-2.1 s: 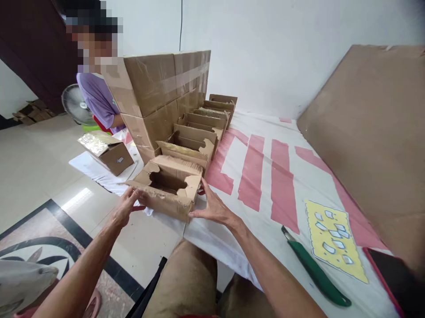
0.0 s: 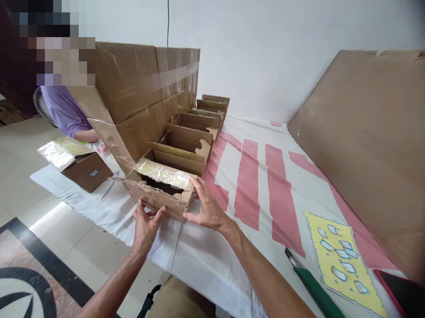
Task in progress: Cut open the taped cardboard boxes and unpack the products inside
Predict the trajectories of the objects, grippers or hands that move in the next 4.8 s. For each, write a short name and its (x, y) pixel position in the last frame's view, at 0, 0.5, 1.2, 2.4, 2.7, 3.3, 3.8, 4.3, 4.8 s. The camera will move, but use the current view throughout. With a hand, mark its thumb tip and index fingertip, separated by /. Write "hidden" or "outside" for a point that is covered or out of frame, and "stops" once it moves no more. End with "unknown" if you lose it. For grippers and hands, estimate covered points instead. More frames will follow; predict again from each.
open cardboard box with torn flaps: (159, 188) (173, 170) stops
small taped cardboard box: (80, 165) (80, 165) (80, 165) (135, 222) (192, 242) (184, 246) (192, 242) (190, 240) (189, 240)
small white sticker: (94, 174) (94, 174) (94, 174) (94, 174) (94, 174) (94, 174) (161, 205) (214, 230) (217, 233)
right hand: (185, 212)/(187, 174) (194, 186)/(196, 154) (202, 196)/(210, 170) (213, 291)/(219, 244) (214, 292)/(245, 237) outside/(245, 246) (254, 279)/(246, 255) (240, 269)/(233, 262) (242, 267)/(236, 269)

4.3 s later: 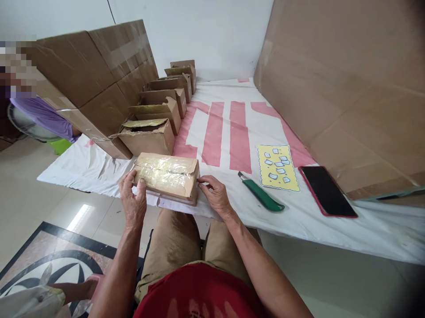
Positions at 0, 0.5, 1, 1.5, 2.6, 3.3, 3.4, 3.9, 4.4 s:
small white sticker: (199, 181) (198, 180) (217, 191) (286, 172) (265, 163) (276, 159) (278, 162) (273, 153) hidden
left hand: (141, 180)/(137, 171) (141, 180)/(136, 171) (141, 181)/(137, 172) (142, 182)/(137, 168) (142, 180)/(138, 172) (143, 179)/(138, 171) (143, 180)/(138, 171) (143, 180)/(138, 171) (144, 178)/(126, 172)
right hand: (200, 184)/(196, 182) (201, 182)/(197, 184) (222, 193)/(219, 195) (289, 173)/(285, 177) (266, 171)/(269, 169) (282, 163)/(276, 164) (278, 167)/(274, 169) (276, 163)/(274, 165) (187, 204)/(196, 157)

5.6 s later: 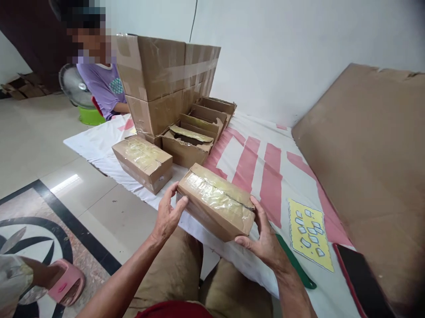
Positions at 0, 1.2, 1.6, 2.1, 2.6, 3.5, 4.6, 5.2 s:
small taped cardboard box: (216, 204) (231, 218) (228, 217) (224, 218) (225, 216) (228, 226) (231, 226) (229, 218)
green utility knife: (294, 262) (297, 251) (245, 203) (221, 197) (286, 231) hidden (285, 267) (285, 267)
left hand: (185, 195)/(181, 182) (200, 188)/(202, 180) (196, 186)/(201, 179) (193, 188)/(201, 181) (192, 188)/(196, 180) (192, 207)/(186, 207) (210, 213)/(208, 217) (165, 173)/(170, 167)
right hand: (236, 232)/(250, 196) (303, 262)/(294, 249) (252, 211)/(239, 197) (229, 205)/(228, 201) (291, 237)/(291, 236) (254, 226)/(237, 226) (249, 226)/(243, 228) (243, 224)/(240, 223)

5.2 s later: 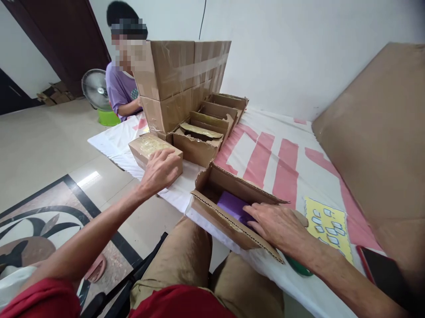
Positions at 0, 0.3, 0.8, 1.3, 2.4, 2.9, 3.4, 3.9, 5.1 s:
small taped cardboard box: (154, 155) (151, 157) (142, 152) stops
purple tissue pack: (234, 208) (234, 208) (231, 208) (228, 206) (305, 191) hidden (236, 111) (186, 161) (186, 159)
left hand: (176, 168)/(180, 162) (168, 166)/(175, 165) (199, 177)/(207, 173) (201, 212)/(215, 211) (264, 193)/(240, 142) unknown
right hand: (253, 219)/(249, 217) (250, 222)/(245, 218) (243, 220)/(233, 199) (238, 217)/(233, 213) (348, 214)/(334, 158) unknown

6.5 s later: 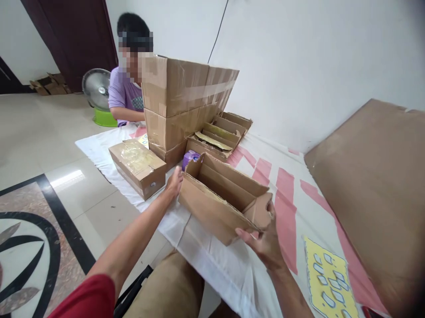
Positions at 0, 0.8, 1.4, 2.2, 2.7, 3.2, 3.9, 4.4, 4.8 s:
small taped cardboard box: (222, 198) (196, 171) (200, 165) stops
small taped cardboard box: (137, 168) (137, 168) (137, 168) (161, 186) (243, 256) (229, 243) (210, 233) (207, 230) (206, 230)
small white sticker: (153, 185) (153, 185) (153, 185) hidden hidden hidden (261, 284) (257, 281) outside
left hand: (179, 166)/(184, 168) (195, 188)/(180, 176) (203, 187)/(192, 173) (140, 168)/(132, 160) (207, 235)/(198, 213) (186, 230)/(187, 239) (183, 229)/(183, 232) (187, 235)/(188, 241) unknown
right hand: (236, 224)/(265, 194) (205, 197)/(226, 176) (214, 206)/(222, 194) (168, 211)/(184, 174) (269, 302)/(294, 261) (250, 299)/(257, 275) (274, 299)/(266, 283) (270, 290)/(262, 285) outside

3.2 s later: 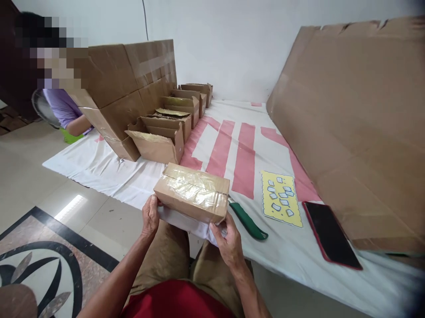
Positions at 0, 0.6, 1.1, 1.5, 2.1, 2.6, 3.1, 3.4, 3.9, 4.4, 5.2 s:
small taped cardboard box: (193, 193) (179, 192) (173, 190) (174, 191) (175, 192) (185, 191) (186, 192) (184, 193) (187, 192) (195, 194) (200, 193)
green utility knife: (246, 220) (246, 220) (246, 220) (246, 220) (246, 220) (246, 220) (246, 220) (246, 220) (246, 220) (246, 218) (204, 183)
small white sticker: hidden (222, 212) (218, 211) (292, 222) (285, 209) (286, 224) (286, 220) (285, 221) (285, 220) (285, 220) hidden
right hand: (213, 224)/(218, 207) (228, 217)/(224, 210) (225, 212)/(219, 211) (290, 221)/(283, 221) (288, 218)/(285, 215) (289, 226)/(283, 225) (294, 230)/(283, 220) (286, 225)/(280, 225) (300, 225)/(291, 224) (243, 222)/(244, 213) (203, 185)/(197, 179)

